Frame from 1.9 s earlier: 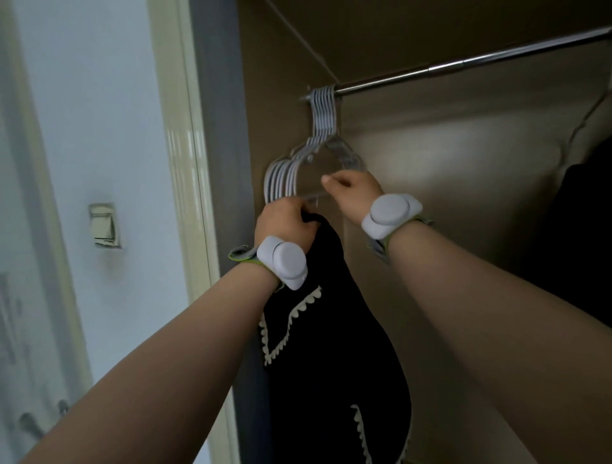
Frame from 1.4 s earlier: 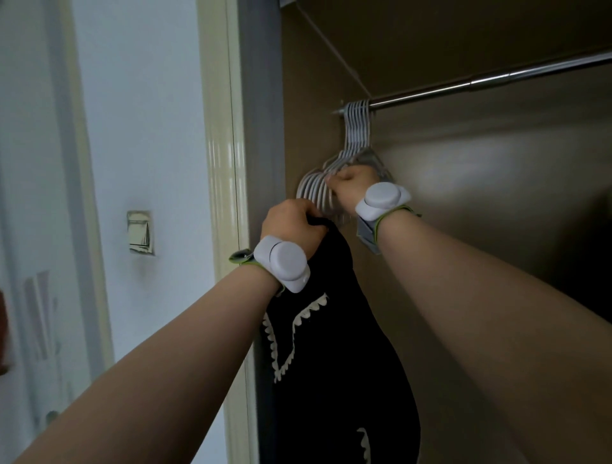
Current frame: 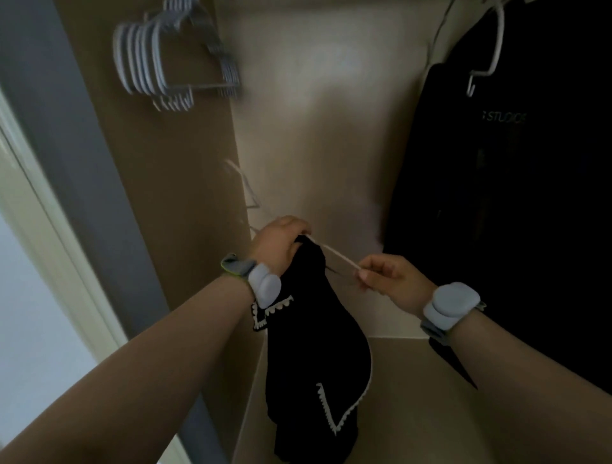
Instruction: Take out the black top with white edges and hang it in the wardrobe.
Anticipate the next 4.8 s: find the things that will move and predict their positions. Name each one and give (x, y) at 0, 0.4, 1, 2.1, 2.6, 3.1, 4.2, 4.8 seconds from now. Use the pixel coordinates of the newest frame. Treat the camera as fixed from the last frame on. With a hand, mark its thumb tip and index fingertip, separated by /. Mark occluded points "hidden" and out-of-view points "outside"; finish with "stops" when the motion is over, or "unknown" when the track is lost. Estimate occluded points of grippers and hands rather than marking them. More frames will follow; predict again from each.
black top with white-edged collar: (314, 349) (332, 392) (314, 380) (298, 357) (315, 339) (295, 354) (313, 326) (359, 342)
white plastic hanger: (304, 239) (329, 287) (375, 285) (377, 288) (354, 271) (331, 255) (306, 230) (321, 223)
left hand: (295, 239)/(305, 231) (332, 302)/(340, 295) (281, 267)/(284, 261) (294, 230)/(292, 231) (332, 227)/(331, 219) (333, 230)/(317, 221) (310, 204)/(294, 218) (321, 203)/(312, 219)
right hand: (360, 273)/(356, 279) (334, 253)/(324, 254) (332, 225)/(342, 251) (370, 248)/(373, 271) (354, 233)/(349, 258) (355, 235)/(354, 259) (394, 287)/(394, 281) (451, 286)/(448, 277)

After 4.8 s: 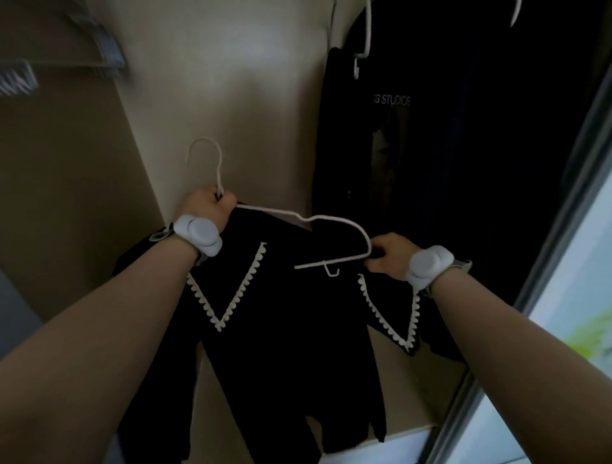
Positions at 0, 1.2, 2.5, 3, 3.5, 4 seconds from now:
black top with white-edged collar: (282, 330) (264, 320) (279, 331) (277, 330) (275, 307) (291, 283)
white plastic hanger: (229, 215) (206, 202) (255, 202) (247, 195) (243, 184) (254, 147)
left hand: (227, 194)/(218, 212) (200, 181)/(194, 201) (247, 185)/(229, 198) (197, 189)/(193, 189) (239, 154)/(221, 182) (249, 115)/(242, 139)
right hand: (362, 261)/(359, 253) (348, 232)/(345, 231) (260, 179)/(271, 205) (291, 209)/(302, 206) (307, 186)/(317, 204) (310, 165)/(314, 165)

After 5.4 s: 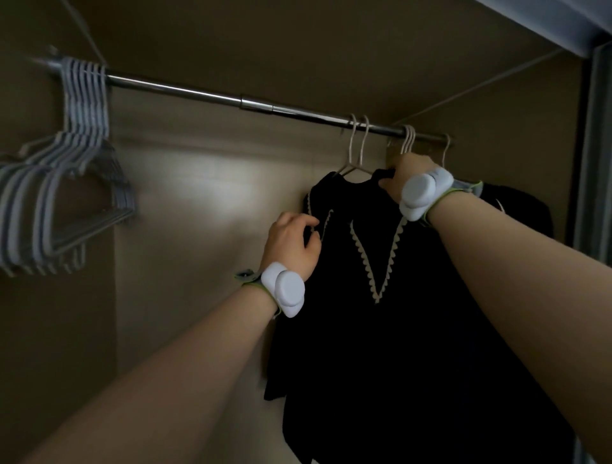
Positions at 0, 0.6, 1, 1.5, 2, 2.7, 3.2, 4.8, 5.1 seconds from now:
black top with white-edged collar: (382, 320) (405, 333) (421, 335) (430, 328) (394, 300) stops
white plastic hanger: (358, 172) (359, 172) (392, 174) stops
sliding wardrobe door with cartoon print: (598, 172) (598, 172) (598, 172) (598, 172) (598, 172) (598, 172) (598, 172) outside outside
left hand: (314, 233)/(315, 222) (348, 256)/(347, 246) (374, 262)/(371, 254) (437, 300)/(430, 270) (460, 349)/(442, 298) (453, 393)/(471, 339) (467, 377)/(479, 351) (484, 397)/(489, 363) (471, 425)/(487, 382)
right hand: (384, 180)/(395, 177) (432, 188)/(434, 203) (493, 189)/(496, 204) (490, 296)/(543, 250) (481, 325)/(538, 309) (483, 330)/(558, 306) (458, 345)/(472, 321) (592, 395)/outside (569, 430)/(596, 382)

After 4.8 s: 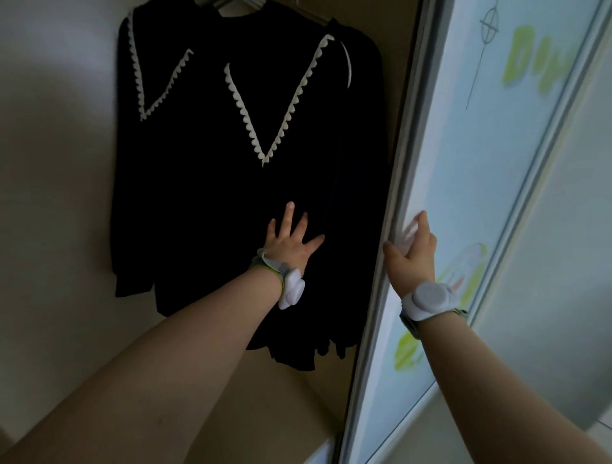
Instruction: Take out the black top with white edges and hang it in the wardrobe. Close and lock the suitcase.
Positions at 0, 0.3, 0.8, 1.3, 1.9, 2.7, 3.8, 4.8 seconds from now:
sliding wardrobe door with cartoon print: (469, 191) (486, 244) hidden hidden outside outside hidden hidden
left hand: (313, 258)/(323, 228) (296, 282)/(313, 244) (224, 365)/(216, 313) outside unknown
right hand: (390, 241)/(422, 210) (356, 272)/(386, 229) (248, 343)/(264, 284) outside outside unknown

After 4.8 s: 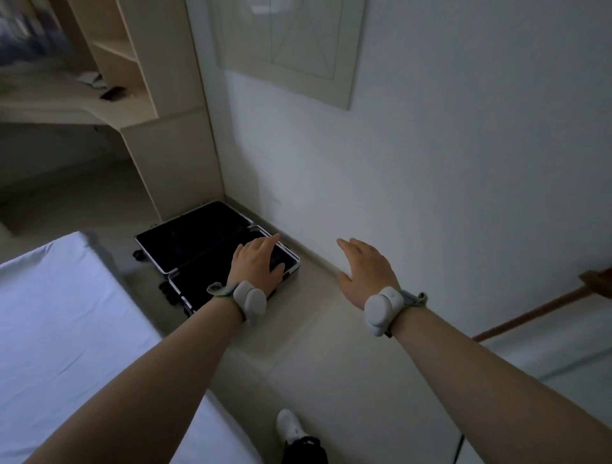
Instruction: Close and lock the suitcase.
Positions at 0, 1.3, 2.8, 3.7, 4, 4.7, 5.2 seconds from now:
silver ribbed suitcase: (212, 254) (212, 254) (212, 254) (212, 254) (213, 253) (214, 251) (212, 238)
left hand: (282, 262)/(277, 233) (210, 171)/(197, 162) (211, 213)/(203, 207) (230, 229)/(224, 227) stops
right hand: (342, 268)/(339, 236) (237, 160)/(229, 151) (227, 206)/(223, 200) (238, 223)/(238, 216) (238, 218)/(239, 211) (241, 213)/(241, 215) (241, 205)/(242, 206)

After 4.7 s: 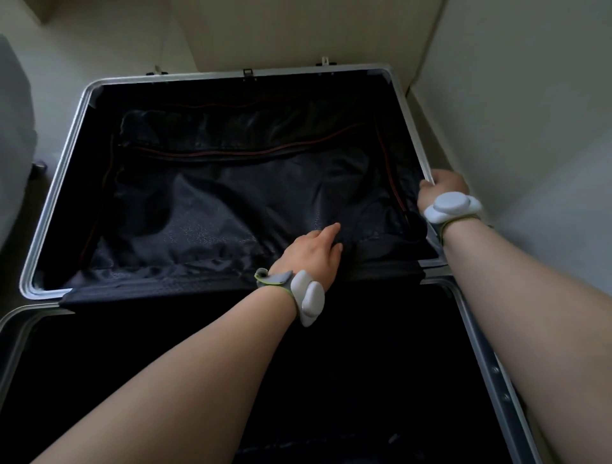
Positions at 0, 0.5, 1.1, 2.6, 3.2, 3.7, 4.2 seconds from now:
silver ribbed suitcase: (249, 282) (242, 252) (215, 143) hidden outside outside outside
left hand: (339, 240)/(337, 217) (341, 248)/(341, 211) (466, 36)/outside unknown
right hand: (429, 184)/(425, 188) (459, 156)/(457, 161) (494, 160)/(506, 139) unknown

